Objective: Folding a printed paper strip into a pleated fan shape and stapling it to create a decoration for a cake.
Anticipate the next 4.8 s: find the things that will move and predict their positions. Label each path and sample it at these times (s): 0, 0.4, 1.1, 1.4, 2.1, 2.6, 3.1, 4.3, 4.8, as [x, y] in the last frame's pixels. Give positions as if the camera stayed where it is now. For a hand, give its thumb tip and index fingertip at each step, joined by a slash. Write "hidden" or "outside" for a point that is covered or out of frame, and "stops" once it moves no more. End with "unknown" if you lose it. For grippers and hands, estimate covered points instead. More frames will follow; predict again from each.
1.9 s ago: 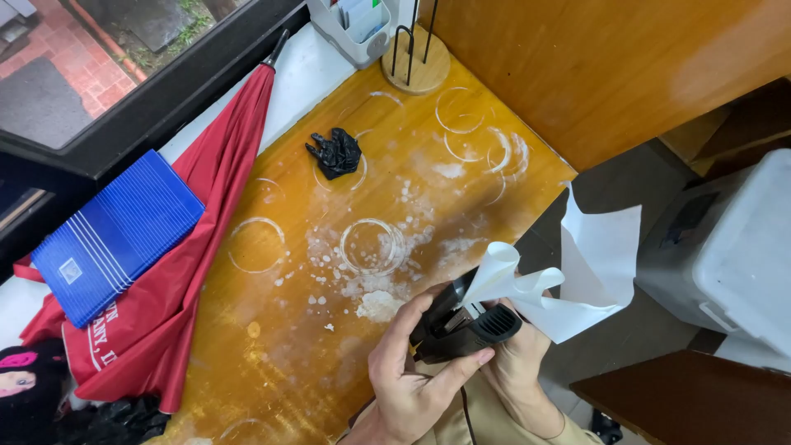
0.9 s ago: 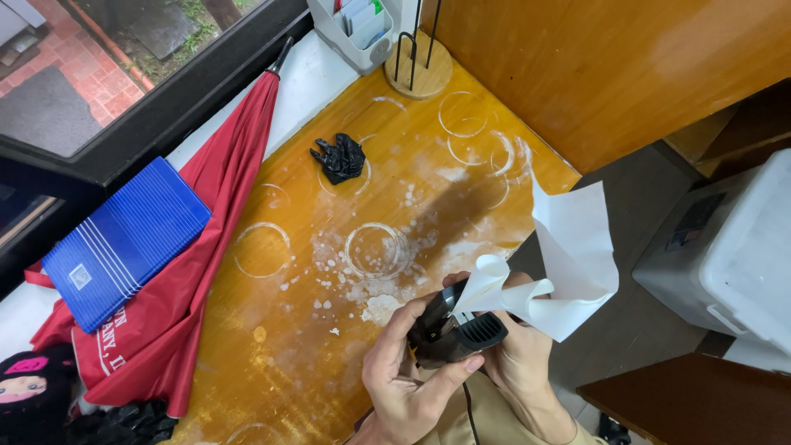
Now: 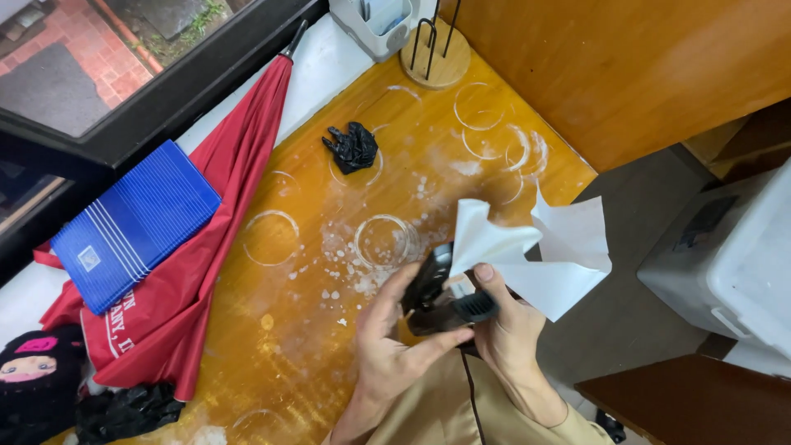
black stapler: [445, 297] [342, 265] [336, 280] [336, 280] [338, 272] [413, 282] [418, 289] [422, 308] [426, 316]
white paper strip with rose print: [550, 266] [533, 258] [564, 263] [586, 264] [495, 219] [494, 231] [535, 220] [551, 229] [556, 235]
left hand: [464, 329]/[418, 266] [359, 265]/[329, 246] [455, 277]/[450, 273] [456, 277]/[449, 277] [367, 290]/[315, 257] [439, 309]/[416, 259] [451, 313]/[419, 250] [448, 321]/[416, 271] [447, 326]/[414, 277]
right hand: [484, 264]/[495, 249] [480, 257]/[490, 234] [464, 285]/[467, 275] [465, 281]/[469, 275] [439, 223]/[460, 202] [445, 239]/[460, 230] [478, 251]/[481, 250] [478, 263]/[468, 267] [480, 268]/[461, 283]

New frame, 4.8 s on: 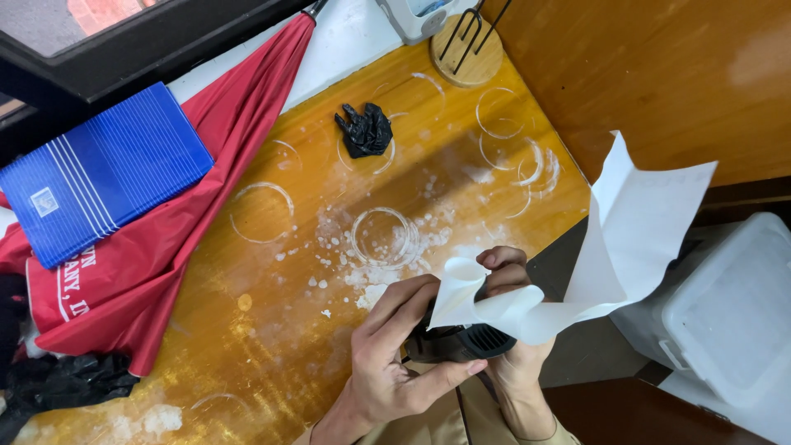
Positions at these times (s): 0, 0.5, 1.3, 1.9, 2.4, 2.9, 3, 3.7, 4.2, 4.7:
black stapler: [455, 341] [449, 336] [426, 323] [300, 273] stops
white paper strip with rose print: [599, 274] [592, 265] [535, 262] [529, 256] [500, 236] [532, 252] [552, 311] [535, 282] [497, 238] [497, 222]
left hand: [479, 357]/[445, 296] [472, 358]/[445, 293] [448, 359]/[421, 272] [370, 285]/[341, 237] [416, 246]/[408, 245] [415, 257]/[415, 256] [422, 269]/[425, 274] [417, 271]/[410, 267] [408, 262]/[402, 259] [395, 247]/[374, 245]
right hand: [510, 295]/[484, 305] [493, 308]/[478, 300] [474, 269]/[468, 257] [462, 261]/[474, 239] [486, 246]/[490, 235] [491, 272]/[501, 258] [530, 314]/[540, 303] [490, 272]/[492, 260] [437, 254]/[443, 261] [418, 239]/[432, 248]

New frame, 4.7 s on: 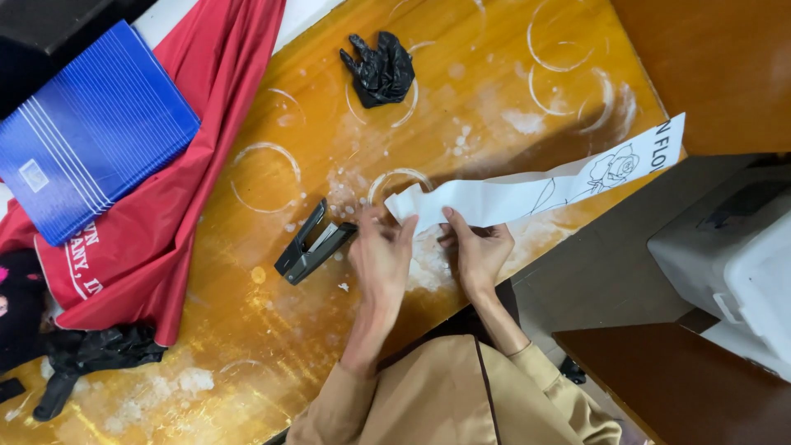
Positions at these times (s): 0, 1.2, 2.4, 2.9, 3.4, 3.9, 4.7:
white paper strip with rose print: [541, 190] [493, 156] [489, 156] [487, 161] [486, 162] stops
left hand: [414, 220]/[390, 216] [409, 240]/[414, 213] [438, 247]/[423, 217] [425, 248]/[418, 218] [422, 249]/[418, 220] stops
right hand: [441, 210]/[458, 219] [459, 199]/[459, 213] [445, 212]/[448, 226] [447, 210]/[449, 219] [452, 212]/[444, 219] [453, 212]/[445, 221] [446, 216]/[448, 222]

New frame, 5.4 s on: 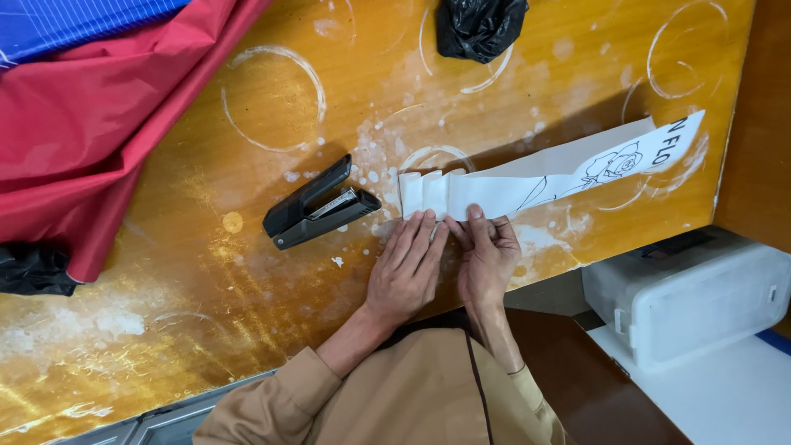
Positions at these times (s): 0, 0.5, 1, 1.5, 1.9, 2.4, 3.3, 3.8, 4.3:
white paper strip with rose print: [550, 177] [551, 171] [556, 173] [553, 175] [564, 183] [550, 173] [553, 178] [559, 197] [563, 201]
left hand: [438, 253]/[447, 222] [436, 254]/[447, 220] [439, 252]/[452, 218] [446, 253]/[451, 218] [447, 251]/[452, 216] [448, 251]/[454, 215] [451, 251]/[464, 213] [453, 250]/[464, 215] [454, 252]/[469, 216]
right hand: [477, 210]/[478, 224] [468, 207]/[476, 228] [466, 209]/[474, 231] [474, 211]/[494, 223] [467, 203]/[495, 208] [473, 209]/[485, 219] [465, 212]/[482, 218] [549, 196]/[548, 217] [542, 200]/[538, 216]

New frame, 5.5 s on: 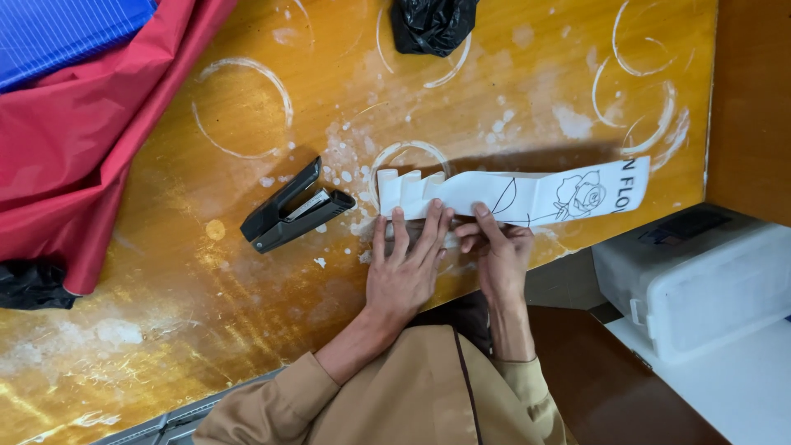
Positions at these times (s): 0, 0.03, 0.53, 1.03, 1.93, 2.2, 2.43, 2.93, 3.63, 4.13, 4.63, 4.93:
white paper strip with rose print: [519, 197] [517, 196] [513, 195] [510, 199] [506, 196] [502, 195] [505, 194] [511, 209] [516, 198] [511, 204] stops
left hand: [441, 247]/[448, 208] [442, 247]/[449, 207] [455, 244]/[448, 201] [441, 248]/[440, 211] [431, 248]/[443, 212] [424, 247]/[444, 210] [424, 247]/[445, 209] [422, 248]/[440, 207] [424, 243]/[442, 202] [430, 236]/[440, 203] [436, 235]/[440, 203] [439, 233]/[441, 203]
right hand: [475, 208]/[474, 215] [475, 209]/[473, 214] [488, 206]/[481, 237] [462, 208]/[463, 232] [453, 204]/[458, 228] [452, 202]/[458, 226] [455, 202]/[459, 225] [455, 197]/[453, 222] [449, 195]/[454, 224] [452, 181]/[456, 213] [463, 205]/[480, 201] [464, 208]/[478, 207]

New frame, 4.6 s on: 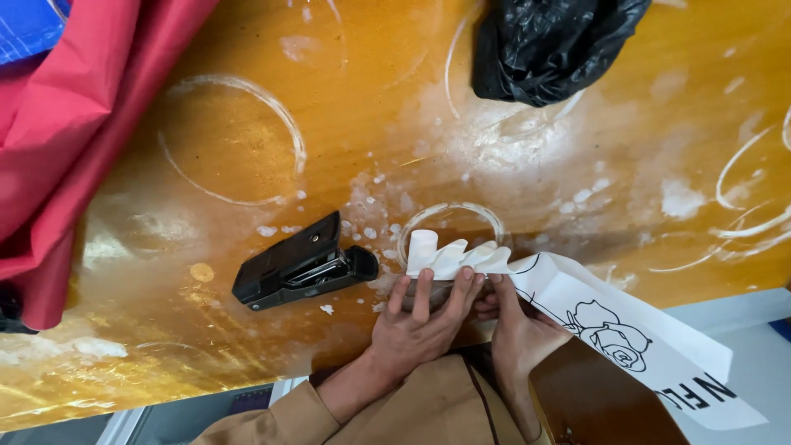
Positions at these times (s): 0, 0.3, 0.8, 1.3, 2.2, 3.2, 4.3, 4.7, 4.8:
white paper strip with rose print: [571, 297] [573, 296] [576, 297] [566, 302] [574, 302] [570, 308] [570, 313] [574, 320] [575, 324]
left hand: [466, 311]/[479, 276] [469, 308]/[480, 274] [471, 307]/[483, 273] [458, 324]/[485, 284] [439, 331]/[465, 302] [467, 305]/[458, 294] [478, 314]/[471, 337] [484, 315]/[479, 357] [484, 321]/[478, 363]
right hand: [503, 267]/[525, 266] [503, 268]/[521, 270] [501, 267]/[528, 265] [496, 262]/[495, 287] [484, 285]/[488, 299] [480, 291]/[486, 309] [482, 292]/[485, 316] [485, 289]/[486, 311] [485, 288]/[486, 308]

